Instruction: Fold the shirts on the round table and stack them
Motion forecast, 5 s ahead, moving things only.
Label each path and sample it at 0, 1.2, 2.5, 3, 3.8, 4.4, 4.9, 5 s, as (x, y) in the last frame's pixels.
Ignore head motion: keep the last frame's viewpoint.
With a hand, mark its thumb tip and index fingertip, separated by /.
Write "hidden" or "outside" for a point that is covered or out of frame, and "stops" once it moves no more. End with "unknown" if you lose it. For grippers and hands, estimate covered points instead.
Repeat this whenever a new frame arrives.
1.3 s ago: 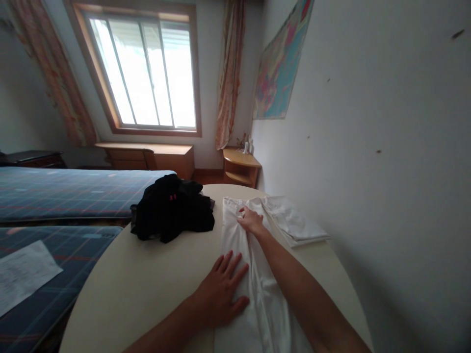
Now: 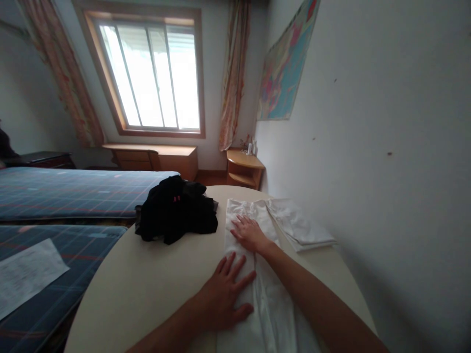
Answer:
white shirt: (258, 270) (251, 272) (253, 276) (251, 273) (247, 262) (249, 267) (248, 263) (248, 262)
left hand: (249, 313)/(257, 274) (250, 315)/(265, 306) (260, 312)/(261, 313) (258, 314)/(258, 317) (241, 298)/(244, 287) (225, 351)/(238, 352) (219, 348)/(239, 329) (209, 338)/(233, 320)
right hand: (232, 230)/(232, 221) (257, 251)/(248, 242) (254, 260)/(250, 258) (251, 258)/(245, 251) (247, 267)/(247, 249) outside/(249, 317) (268, 335)/(250, 322) (273, 334)/(254, 316)

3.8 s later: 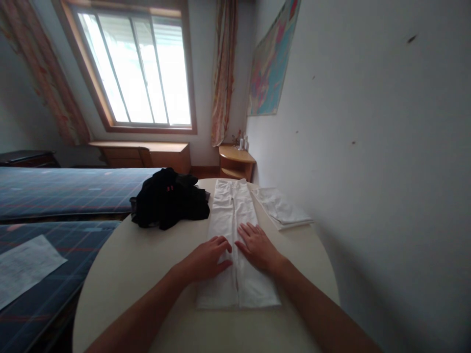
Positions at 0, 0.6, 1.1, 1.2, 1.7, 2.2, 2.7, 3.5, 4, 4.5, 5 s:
white shirt: (235, 238) (236, 241) (235, 237) (235, 237) (237, 248) (236, 239) (235, 244) (238, 278) (238, 266) (237, 254) (238, 289)
left hand: (230, 265)/(233, 257) (216, 304)/(226, 303) (211, 303)/(227, 287) (203, 296)/(223, 282) (208, 297)/(224, 295) (214, 225)/(217, 218) (219, 297)/(226, 294) (221, 282)/(224, 273) (224, 232)/(227, 230) (227, 242)/(232, 225) (222, 266)/(225, 257)
right hand: (236, 242)/(236, 229) (240, 325)/(236, 279) (251, 290)/(238, 283) (255, 289)/(241, 278) (276, 307)/(264, 306) (257, 227)/(249, 217) (250, 296)/(244, 280) (257, 287)/(256, 280) (257, 236)/(252, 235) (244, 241)/(242, 224) (252, 287)/(245, 265)

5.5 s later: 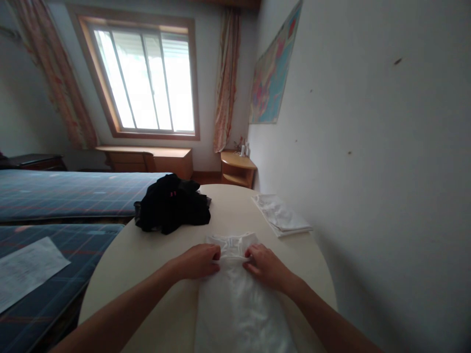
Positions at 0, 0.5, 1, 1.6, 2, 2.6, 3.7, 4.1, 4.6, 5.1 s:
white shirt: (238, 298) (237, 288) (238, 289) (236, 291) (237, 273) (236, 292) (235, 292) (236, 291) (232, 265) (232, 260)
left hand: (215, 267)/(218, 262) (219, 230)/(222, 228) (214, 237)/(219, 229) (232, 252)/(236, 235) (262, 352)/(282, 315) (218, 243)/(222, 232) (211, 243)/(213, 220) (210, 239)/(212, 229) (211, 227)/(212, 217) (210, 247)/(209, 237)
right hand: (247, 265)/(245, 260) (250, 229)/(246, 229) (249, 231)/(244, 228) (238, 243)/(240, 230) (244, 235)/(244, 228) (250, 244)/(249, 233) (255, 242)/(251, 234) (256, 237)/(254, 235) (254, 229)/(255, 222) (260, 243)/(263, 238)

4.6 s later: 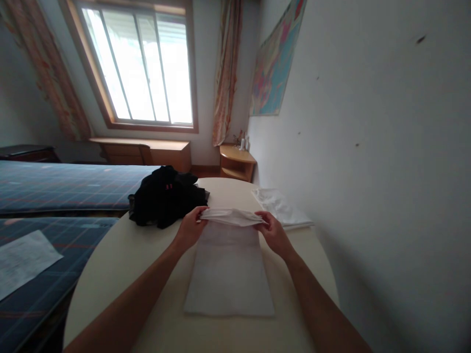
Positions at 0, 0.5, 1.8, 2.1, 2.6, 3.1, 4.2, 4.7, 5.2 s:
white shirt: (230, 260) (230, 255) (227, 244) (228, 246) (228, 245) (230, 251) (230, 267) (230, 270) (258, 247)
left hand: (208, 221)/(210, 211) (207, 242)/(207, 232) (204, 263)/(205, 258) (197, 225)/(199, 220) (203, 230)/(207, 222) (204, 231)/(207, 227) (215, 240)/(216, 228) (217, 234)/(219, 222) (217, 240)/(217, 227)
right hand: (253, 223)/(255, 216) (261, 239)/(263, 233) (257, 261)/(257, 257) (260, 235)/(257, 239) (252, 233)/(248, 224) (256, 232)/(249, 230) (238, 237)/(239, 236) (230, 242)/(232, 239) (253, 223)/(253, 221)

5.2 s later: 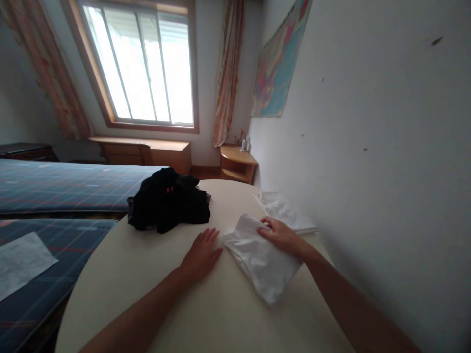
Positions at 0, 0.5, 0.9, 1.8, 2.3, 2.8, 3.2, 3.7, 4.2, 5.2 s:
white shirt: (263, 257) (279, 202) (284, 209) (295, 213) stops
black shirt with pink lettering: (166, 196) (166, 196) (166, 196) (166, 196) (165, 195) (194, 207) (214, 237) (221, 244) (231, 248) (234, 254)
left hand: (219, 247)/(219, 233) (221, 251)/(221, 237) (221, 251)/(222, 237) (185, 220)/(183, 205) (149, 211)/(152, 207) (216, 248)/(226, 249) (213, 240)/(221, 229) (221, 249)/(223, 233) (207, 235)/(213, 229) (209, 237)/(207, 222)
right hand: (258, 230)/(257, 227) (275, 188)/(277, 183) (286, 200)/(289, 197) (239, 229)/(242, 221) (243, 238)/(244, 227) (241, 234)/(241, 217) (233, 251)/(233, 221) (241, 235)/(241, 225) (263, 217)/(259, 218) (281, 212)/(280, 211)

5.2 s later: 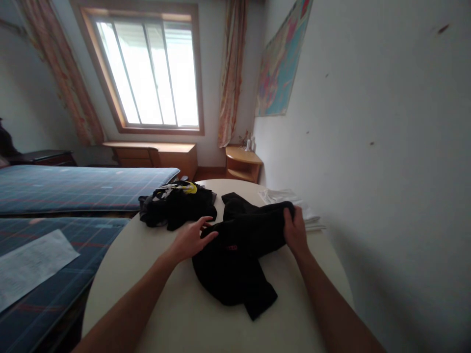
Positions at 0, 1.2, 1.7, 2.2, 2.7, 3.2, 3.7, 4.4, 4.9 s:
black shirt with pink lettering: (239, 249) (229, 273) (225, 245) (229, 240) (231, 233) (235, 227) (229, 233) (229, 223) (225, 224)
left hand: (215, 232)/(213, 219) (215, 259)/(225, 240) (208, 224)/(202, 207) (192, 226)/(202, 218) (215, 239)/(223, 233) (189, 212)/(193, 208) (213, 234)/(212, 214) (198, 211)/(197, 215) (205, 215)/(200, 211)
right hand: (285, 208)/(284, 208) (253, 247)/(251, 246) (268, 216)/(270, 205) (265, 224)/(262, 225) (264, 227)/(256, 216) (294, 208)/(293, 203) (258, 243)/(260, 211) (280, 210)/(282, 212) (252, 232)/(250, 226)

